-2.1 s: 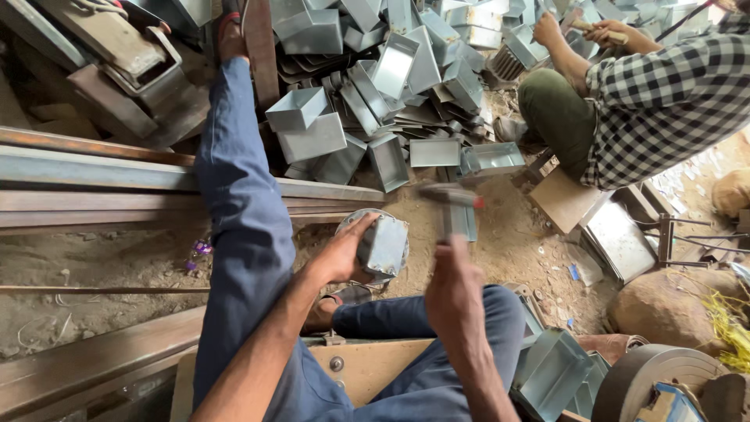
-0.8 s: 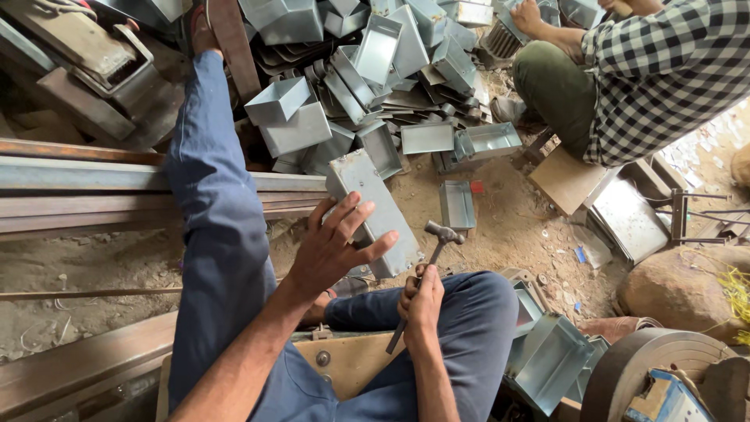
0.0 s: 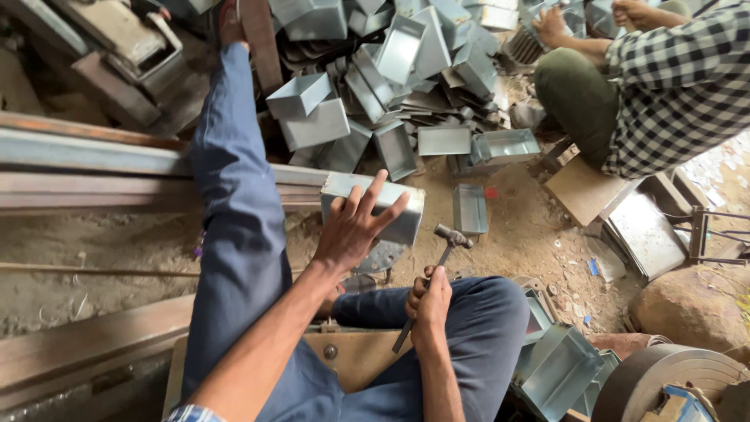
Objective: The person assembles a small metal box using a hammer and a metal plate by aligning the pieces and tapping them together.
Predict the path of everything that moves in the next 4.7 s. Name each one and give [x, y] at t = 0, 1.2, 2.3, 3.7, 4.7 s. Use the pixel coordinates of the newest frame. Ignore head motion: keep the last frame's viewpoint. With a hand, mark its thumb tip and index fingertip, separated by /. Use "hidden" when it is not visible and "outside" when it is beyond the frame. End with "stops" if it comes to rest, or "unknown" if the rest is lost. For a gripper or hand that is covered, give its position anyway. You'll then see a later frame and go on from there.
ball-peen hammer: [443, 260] [449, 204] [485, 225] [426, 261] [419, 262]
galvanized sheet-metal box: [375, 209] [367, 232] [376, 227] [357, 208] [359, 203]
left hand: [363, 212]/[404, 200] [363, 245]/[370, 216] [380, 239]/[369, 213] [358, 197]/[346, 190] [359, 197]/[345, 192]
right hand: [438, 271]/[424, 276] [446, 234]/[443, 237] [458, 247]/[454, 246] [422, 276]/[412, 280] [407, 283]/[405, 286]

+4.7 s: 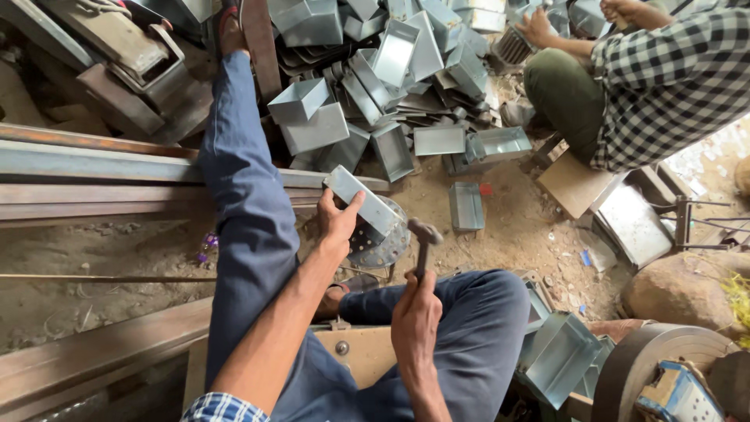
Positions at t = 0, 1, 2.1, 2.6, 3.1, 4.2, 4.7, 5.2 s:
ball-peen hammer: [422, 256] [403, 261] [374, 270] [377, 270] [376, 259] [391, 300] stops
galvanized sheet-metal box: [361, 202] [357, 200] [344, 186] [352, 184] [351, 61] [335, 83] stops
sheet-metal box with scorched weld marks: [559, 358] [559, 358] [559, 358] [559, 358] [559, 358] [585, 344] [444, 245] [382, 219]
left hand: [362, 196]/[348, 191] [363, 199]/[356, 193] [358, 198]/[350, 182] [367, 199]/[361, 182] [334, 48]/[329, 57] [387, 224]/[393, 216] [425, 300]/[422, 213] [401, 265]/[367, 199]
right hand: [410, 276]/[408, 279] [402, 278]/[404, 273] [375, 284]/[373, 285] [375, 288]/[394, 278] [378, 277]/[407, 254] [556, 347]/[563, 348] [433, 289]/[439, 284] [414, 281]/[427, 252]

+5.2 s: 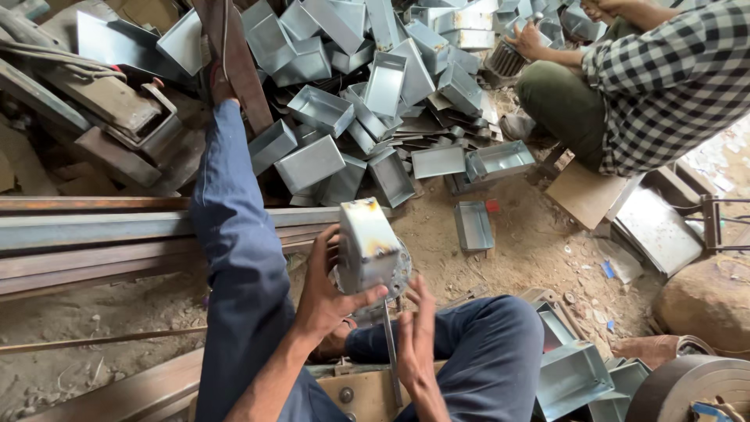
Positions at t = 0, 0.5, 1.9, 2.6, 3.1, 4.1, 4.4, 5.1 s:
ball-peen hammer: [388, 331] [388, 331] [390, 294] [447, 247] [416, 234] [441, 256] [441, 293] [439, 294]
sheet-metal box with scorched weld marks: [368, 246] [346, 255] [357, 265] [373, 251] [376, 252] [377, 273] [392, 279] [380, 238]
left hand: [386, 296]/[349, 227] [371, 275]/[336, 234] [370, 264]/[337, 249] [391, 266]/[358, 235] [378, 265]/[360, 241] [390, 279]/[374, 246] [405, 296]/[380, 239] [403, 274]/[356, 218]
right hand: [406, 310]/[421, 276] [447, 359]/[444, 347] [391, 311]/[392, 307] [449, 297]/[453, 261] [426, 279]/[429, 239] [432, 291]/[446, 260] [435, 318]/[445, 297] [434, 318]/[445, 295]

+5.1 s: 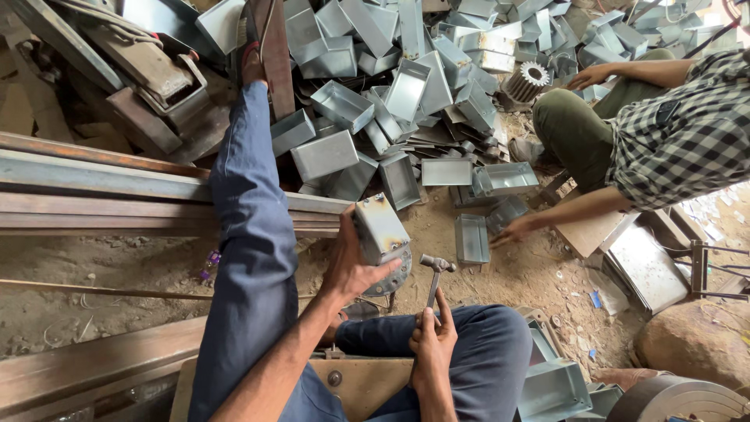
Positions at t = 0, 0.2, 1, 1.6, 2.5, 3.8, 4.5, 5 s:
ball-peen hammer: [432, 288] [430, 280] [442, 260] [431, 240] [418, 194] [385, 204] [420, 275] [432, 262]
left hand: [401, 263]/[360, 207] [399, 266]/[360, 211] [395, 267]/[362, 207] [396, 264]/[364, 206] [396, 266]/[367, 208] [401, 264]/[375, 209] [401, 266]/[373, 206] [394, 269]/[367, 208]
right hand: [426, 311]/[437, 290] [423, 306]/[437, 285] [448, 312]/[450, 267] [433, 289]/[436, 246] [436, 236]/[444, 199] [409, 246]/[397, 208] [433, 320]/[433, 282] [441, 314]/[439, 277]

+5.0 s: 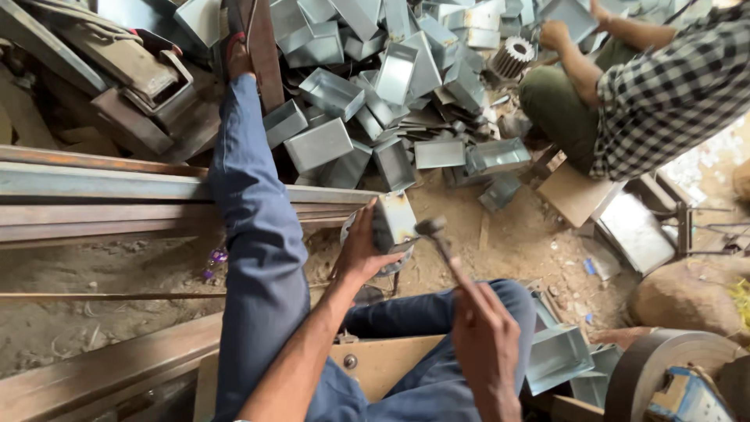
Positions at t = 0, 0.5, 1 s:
ball-peen hammer: [443, 250] [451, 253] [441, 266]
left hand: [400, 259]/[370, 200] [404, 262]/[364, 191] [415, 257]/[407, 209]
right hand: [454, 300]/[450, 264] [454, 292]/[464, 266] [438, 288]/[446, 271]

